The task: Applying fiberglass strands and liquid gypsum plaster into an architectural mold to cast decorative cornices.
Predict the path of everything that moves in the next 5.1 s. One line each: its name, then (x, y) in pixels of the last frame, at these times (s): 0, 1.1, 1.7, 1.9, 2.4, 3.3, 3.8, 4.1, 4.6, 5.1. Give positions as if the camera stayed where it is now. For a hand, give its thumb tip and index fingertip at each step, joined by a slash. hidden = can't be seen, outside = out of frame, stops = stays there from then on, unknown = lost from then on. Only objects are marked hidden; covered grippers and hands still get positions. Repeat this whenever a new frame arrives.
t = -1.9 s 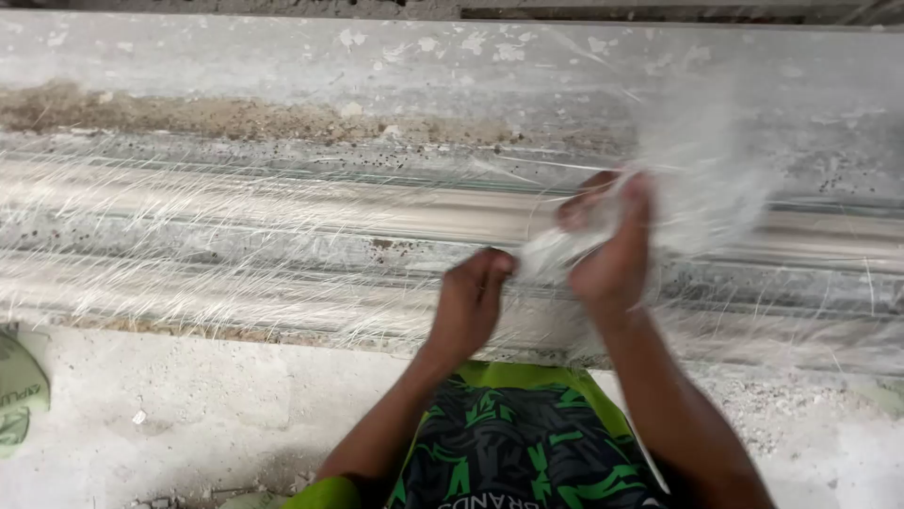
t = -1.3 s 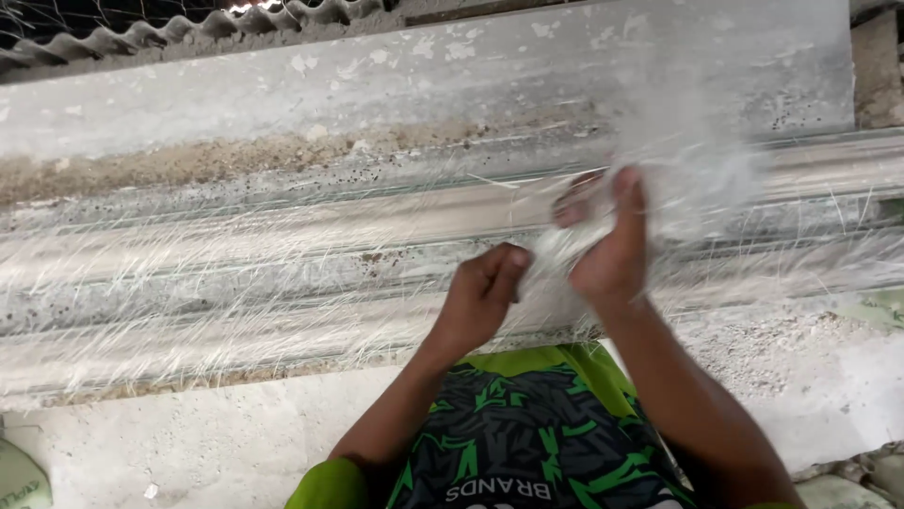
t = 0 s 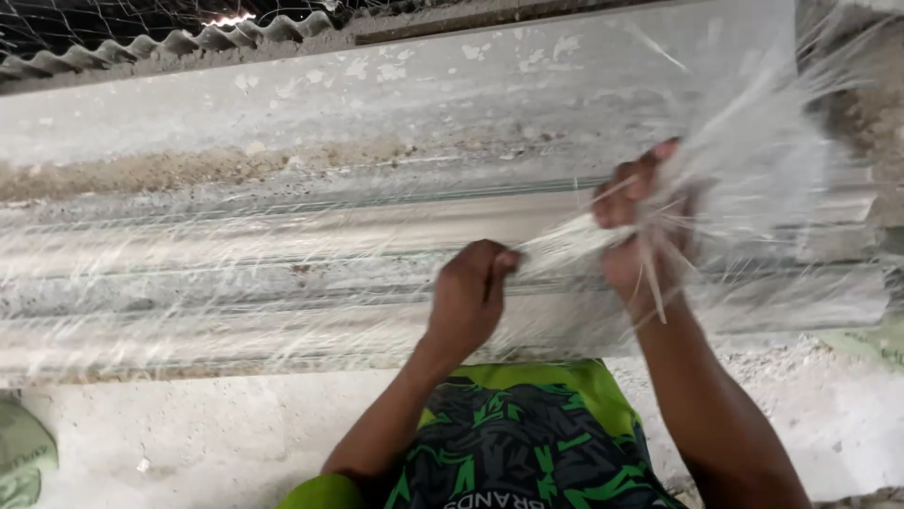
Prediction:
bundle of white fiberglass strands: (664, 205) (811, 213) (892, 253) (860, 246) outside outside outside outside outside outside
left hand: (511, 252)/(516, 257) (584, 256)/(577, 249) (616, 265)/(598, 235) (652, 284)/(645, 294) (737, 266)/(716, 243) (626, 250)/(617, 238) (719, 220)/(714, 195) (773, 232)/(744, 205) (771, 230)/(749, 237) (903, 250)/(880, 261)
right hand: (692, 175)/(656, 164) (824, 198)/(796, 174) outside/(857, 240) (896, 217)/(857, 214) outside outside outside outside outside outside

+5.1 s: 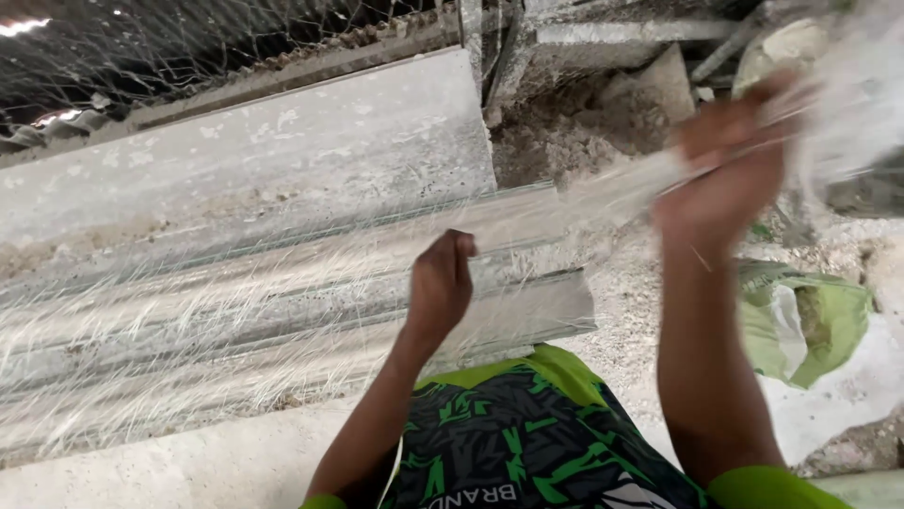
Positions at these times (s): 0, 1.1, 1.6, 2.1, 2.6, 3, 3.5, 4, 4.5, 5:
bundle of white fiberglass strands: (763, 141) outside (700, 276) outside (858, 242) (753, 165) (481, 184) (496, 135) (294, 232) (82, 290)
left hand: (464, 238)/(471, 249) (506, 256)/(492, 261) (575, 278)/(579, 262) (489, 245)/(479, 246) (447, 238)/(444, 230) (399, 252)/(396, 252) (404, 279)/(417, 282) (209, 293)/(212, 295) (118, 289)/(124, 282) (1, 327)/(20, 328)
right hand: (780, 110)/(738, 113) outside (717, 259)/(696, 240) outside (901, 222)/(858, 211) (771, 129)/(739, 128) (473, 150)/(456, 135) (529, 94)/(517, 134) (284, 194)/(280, 189) (61, 265)/(66, 261)

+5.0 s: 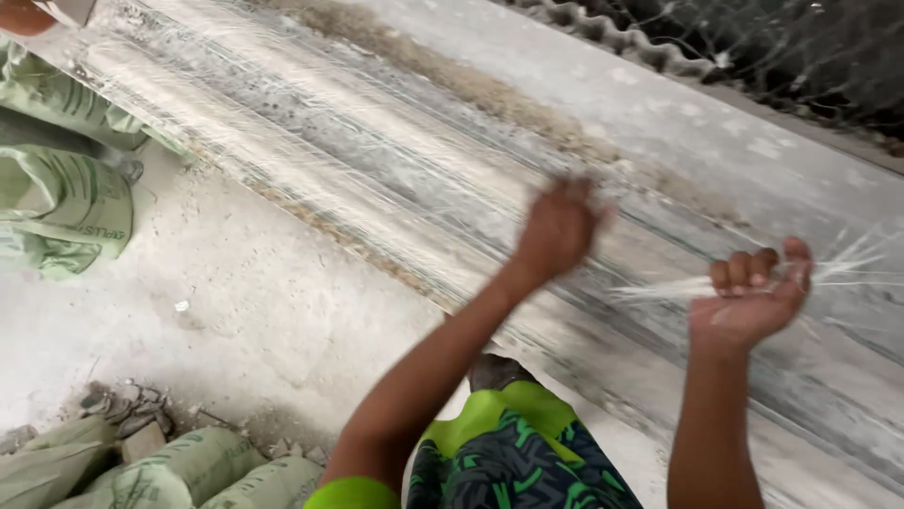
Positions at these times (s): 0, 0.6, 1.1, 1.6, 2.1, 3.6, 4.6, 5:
bundle of white fiberglass strands: (756, 283) (653, 159) (434, 105) outside outside hidden hidden hidden
small white plastic scoop: (71, 9) (71, 9) (71, 9) (71, 9) (71, 9) (71, 9) outside outside
left hand: (605, 214)/(589, 215) (377, 70)/(377, 67) outside outside outside outside outside outside
right hand: (801, 265)/(784, 253) (710, 146)/(683, 172) (477, 68)/(466, 66) outside outside outside outside outside

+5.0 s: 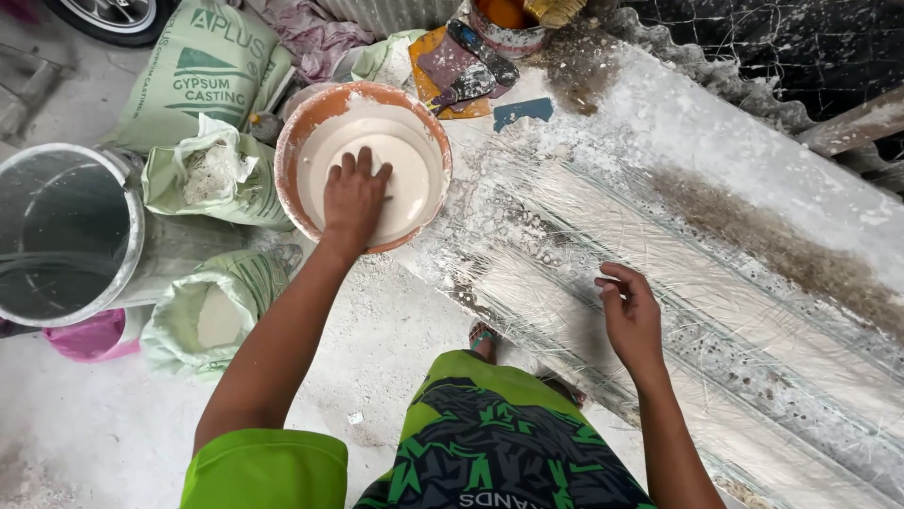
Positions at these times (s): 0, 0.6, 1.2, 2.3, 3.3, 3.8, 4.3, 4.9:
small white plastic scoop: (373, 181) (395, 180) (580, 158) (702, 238) outside outside outside outside
left hand: (379, 192)/(384, 166) (366, 185)/(374, 170) (542, 146)/(542, 137) (684, 234)/(683, 205) outside outside outside outside
right hand: (607, 286)/(604, 268) (642, 296)/(636, 278) (743, 356)/(743, 337) (845, 490)/(844, 472) outside outside outside outside

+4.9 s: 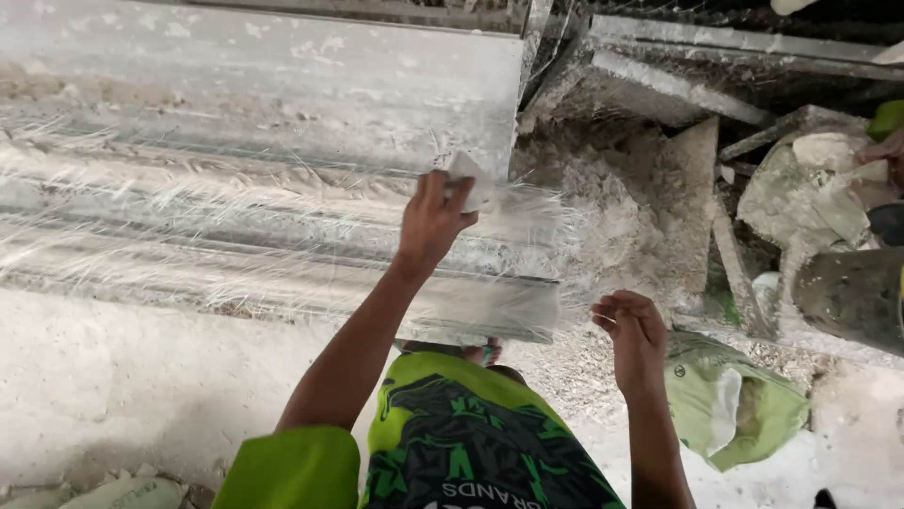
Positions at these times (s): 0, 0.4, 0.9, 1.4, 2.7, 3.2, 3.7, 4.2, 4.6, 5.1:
small white plastic scoop: (463, 178) (521, 189) (438, 168) (211, 337) outside outside outside outside outside outside
left hand: (475, 216)/(469, 181) (530, 204)/(517, 172) (459, 190)/(439, 165) (190, 366)/(205, 349) outside outside outside outside outside outside
right hand: (621, 315)/(619, 300) (635, 314)/(631, 299) (647, 292)/(642, 277) (404, 262)/(396, 256) outside outside outside outside outside outside

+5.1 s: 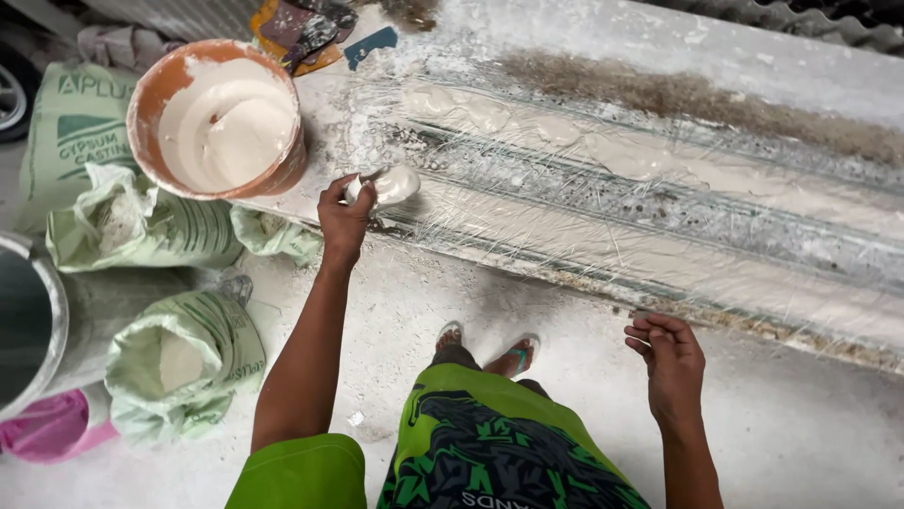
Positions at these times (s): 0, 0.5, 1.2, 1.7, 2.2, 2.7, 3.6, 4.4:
small white plastic scoop: (387, 187) (429, 193) (700, 280) outside outside outside outside outside
left hand: (371, 187)/(360, 178) (416, 191)/(407, 172) (690, 279)/(687, 251) outside outside outside outside outside
right hand: (655, 330)/(652, 319) (652, 384)/(649, 371) outside outside outside outside outside outside

